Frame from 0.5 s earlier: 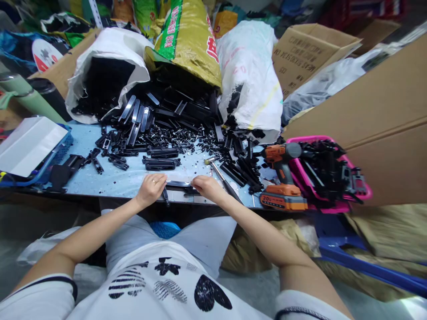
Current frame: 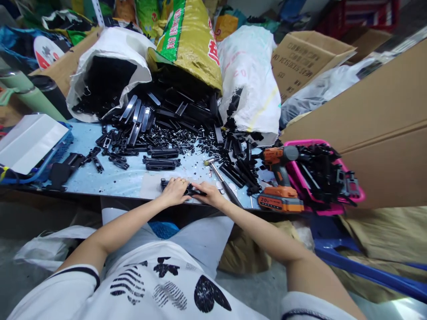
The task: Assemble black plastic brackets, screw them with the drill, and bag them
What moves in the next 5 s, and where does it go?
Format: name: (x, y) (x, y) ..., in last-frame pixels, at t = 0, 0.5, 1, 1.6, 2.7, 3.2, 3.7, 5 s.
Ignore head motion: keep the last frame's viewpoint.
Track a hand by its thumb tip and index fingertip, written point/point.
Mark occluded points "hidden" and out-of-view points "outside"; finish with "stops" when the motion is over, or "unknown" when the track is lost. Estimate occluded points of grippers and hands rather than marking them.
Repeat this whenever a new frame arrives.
black plastic hinged bracket: (184, 188) (183, 188) (167, 189) (187, 189) hidden hidden hidden hidden
left hand: (191, 197)/(188, 186) (188, 196)/(187, 187) (169, 195)/(164, 198) (185, 195)/(181, 186) (169, 183)/(168, 172) (169, 182)/(168, 173) (173, 184)/(172, 167) (158, 163)/(158, 157)
right hand: (195, 197)/(191, 185) (194, 194)/(188, 183) (167, 188)/(160, 182) (197, 199)/(209, 197) unknown

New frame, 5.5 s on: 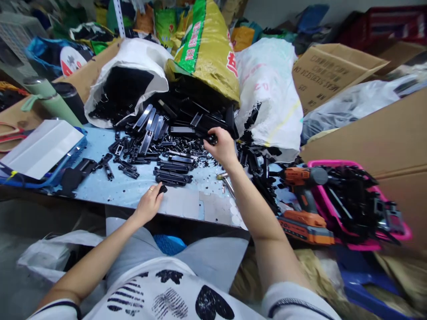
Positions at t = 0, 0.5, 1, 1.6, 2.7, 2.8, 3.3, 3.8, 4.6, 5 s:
black plastic hinged bracket: (208, 137) (199, 197) (192, 198) (186, 189) (176, 199) (176, 199) (175, 202) (176, 203) (186, 201) (186, 201)
black plastic base strip: hidden hidden hidden hidden (217, 168) (204, 193) (196, 212) (197, 210) (217, 216) (217, 216)
left hand: (162, 193)/(164, 182) (174, 198)/(175, 187) (187, 204)/(191, 193) (182, 196)/(185, 184) (188, 203)/(190, 198) (188, 203)/(190, 199) (195, 218)/(192, 201) (191, 215)/(189, 202) (192, 152)/(192, 153) (170, 191)/(170, 194)
right hand: (204, 143)/(203, 139) (203, 207)/(202, 192) (194, 205)/(190, 189) (189, 199)/(189, 181) (226, 174)/(223, 167) (215, 196)/(213, 189) (199, 217)/(203, 213) (200, 213)/(202, 209) (222, 170)/(218, 168) (220, 167)/(217, 166)

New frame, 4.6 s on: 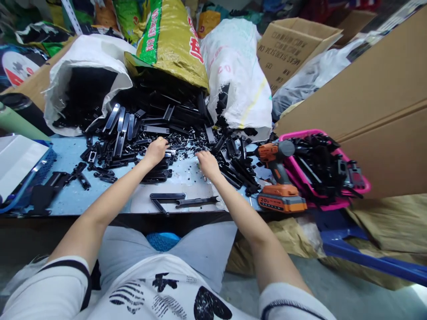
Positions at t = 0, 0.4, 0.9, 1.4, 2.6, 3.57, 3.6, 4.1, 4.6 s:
black plastic hinged bracket: (167, 196) (167, 196) (169, 197) (169, 197) (174, 195) (154, 196) (157, 196) (170, 205) (181, 275)
black plastic base strip: (197, 202) (197, 202) (197, 202) (197, 202) (197, 202) (197, 202) (197, 202) (180, 213) hidden
left hand: (166, 147)/(167, 148) (147, 190)/(148, 193) (145, 196)/(150, 200) (152, 199)/(158, 195) (178, 203)/(177, 191) (159, 206)/(157, 202) (161, 205)/(159, 200) (168, 203)/(159, 202) (154, 283)/(168, 256)
right hand: (199, 160)/(195, 159) (196, 157)/(194, 156) (186, 182)/(183, 181) (184, 195)/(182, 197) (183, 203)/(179, 192) (157, 205)/(153, 194) (162, 206)/(160, 193) (183, 212)/(193, 208) (173, 227)/(155, 217)

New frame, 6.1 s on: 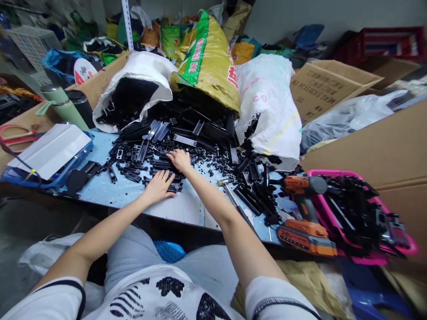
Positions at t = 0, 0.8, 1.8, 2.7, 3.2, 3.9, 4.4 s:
black plastic hinged bracket: hidden (199, 203) (201, 208) (185, 208) (174, 208) (176, 209) (196, 213)
black plastic base strip: hidden hidden hidden (262, 159) (198, 205) (195, 219) (203, 220)
left hand: (176, 194)/(175, 175) (171, 168)/(173, 160) (193, 207)/(198, 197) (186, 209)/(189, 199) (196, 200)/(191, 191) (194, 226)/(191, 207) (204, 195)/(206, 188)
right hand: (170, 153)/(171, 151) (201, 205)/(197, 191) (197, 215)/(198, 195) (257, 165)/(259, 163) (206, 219)/(200, 208) (200, 223)/(201, 216) (211, 207)/(210, 203)

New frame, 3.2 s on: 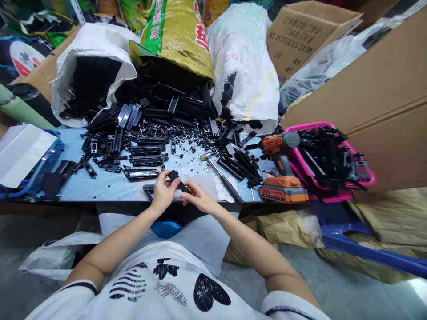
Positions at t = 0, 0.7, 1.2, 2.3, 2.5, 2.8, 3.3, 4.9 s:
black plastic hinged bracket: (153, 188) (160, 190) (181, 189) (165, 187) (165, 187) (160, 187) (156, 192) (178, 252)
black plastic base strip: (177, 181) (180, 195) (189, 195) (184, 195) (184, 195) (184, 195) (184, 195) (191, 249)
left hand: (173, 176)/(169, 169) (179, 201)/(175, 185) (185, 171)/(187, 165) (146, 183)/(150, 178) (147, 184)/(152, 179) (148, 185)/(154, 180) (157, 196)/(153, 198) (148, 243)/(164, 241)
right hand: (187, 193)/(181, 184) (184, 198)/(185, 192) (193, 181)/(193, 178) (184, 183)/(182, 185) (181, 185)/(181, 186) (166, 185)/(163, 184) (154, 192)/(147, 185) (196, 245)/(189, 238)

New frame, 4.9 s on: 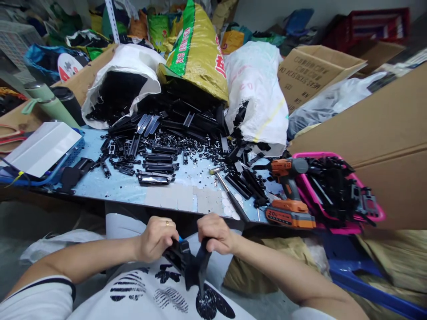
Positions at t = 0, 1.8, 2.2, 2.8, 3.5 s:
orange cordless drill: (290, 190) hidden hidden (168, 128) (160, 144)
left hand: (168, 245)/(177, 246) (176, 165)/(166, 154) (184, 168)/(176, 155) (184, 168)/(175, 155) (178, 183)/(168, 167)

